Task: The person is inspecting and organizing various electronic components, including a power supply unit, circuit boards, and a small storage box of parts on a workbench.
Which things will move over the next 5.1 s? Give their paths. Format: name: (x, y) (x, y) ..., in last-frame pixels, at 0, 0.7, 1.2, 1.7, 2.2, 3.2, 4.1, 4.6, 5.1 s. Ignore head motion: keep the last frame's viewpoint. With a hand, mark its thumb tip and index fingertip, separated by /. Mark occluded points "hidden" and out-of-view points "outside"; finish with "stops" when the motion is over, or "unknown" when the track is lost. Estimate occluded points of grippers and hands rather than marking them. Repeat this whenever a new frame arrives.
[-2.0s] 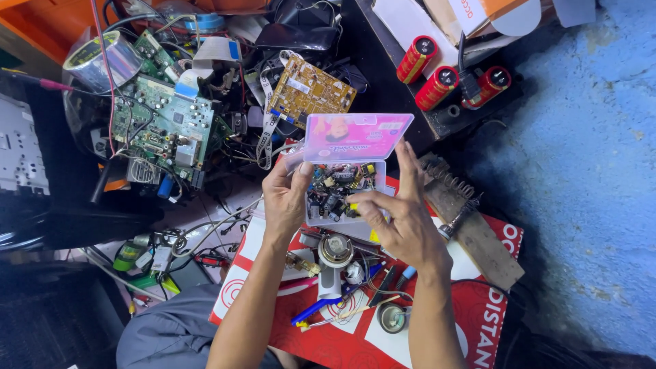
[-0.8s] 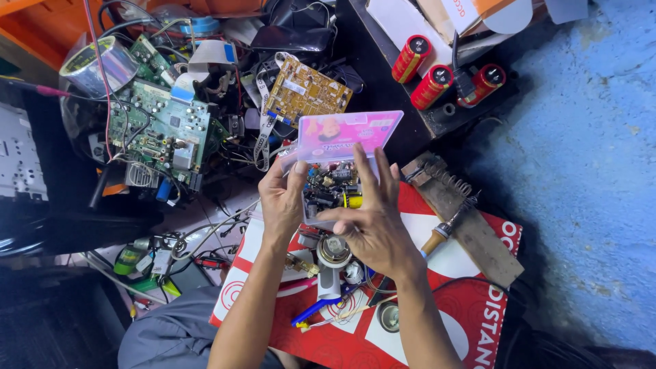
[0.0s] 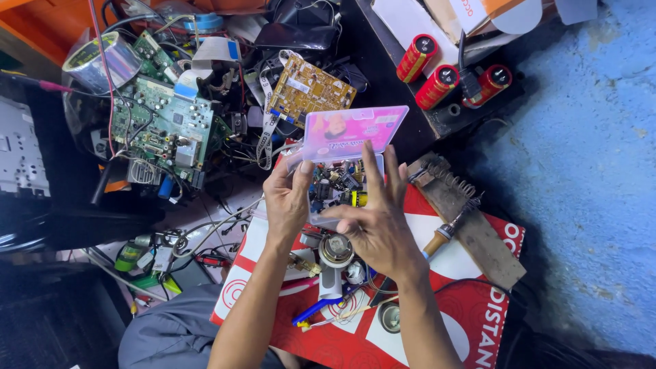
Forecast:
right hand: (334, 233)/(320, 213) (340, 226)/(327, 215) (354, 224)/(328, 195) (345, 232)/(321, 190) (357, 230)/(326, 185) (377, 178)/(377, 151) (338, 192)/(337, 176) (364, 183)/(362, 169) (355, 196)/(338, 191)

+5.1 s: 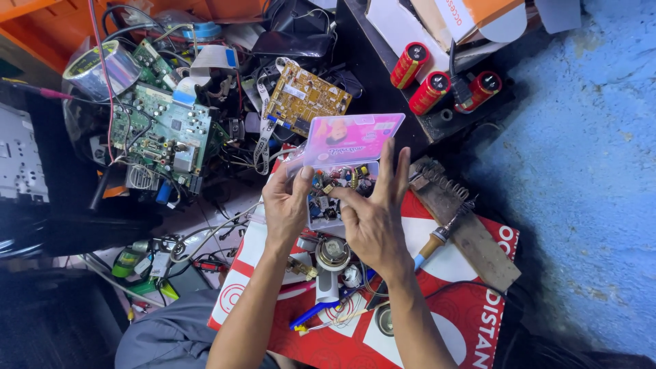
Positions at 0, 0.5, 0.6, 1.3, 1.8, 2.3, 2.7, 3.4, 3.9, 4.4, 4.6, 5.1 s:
small component with red and black wire leads: hidden hidden hidden (365, 192) (380, 178) (382, 177) (381, 179) (367, 184) (364, 190) (378, 186) (379, 185) (380, 192)
right hand: (350, 200)/(333, 196) (328, 195)/(325, 186) (323, 195)/(325, 186) (351, 193)/(353, 194) (371, 181)/(368, 184) (387, 175)/(380, 179) (384, 177)/(379, 178) (369, 183)/(368, 179) (368, 187)/(357, 182) (385, 183)/(380, 173) (390, 181)/(386, 170) (404, 185)/(402, 178)

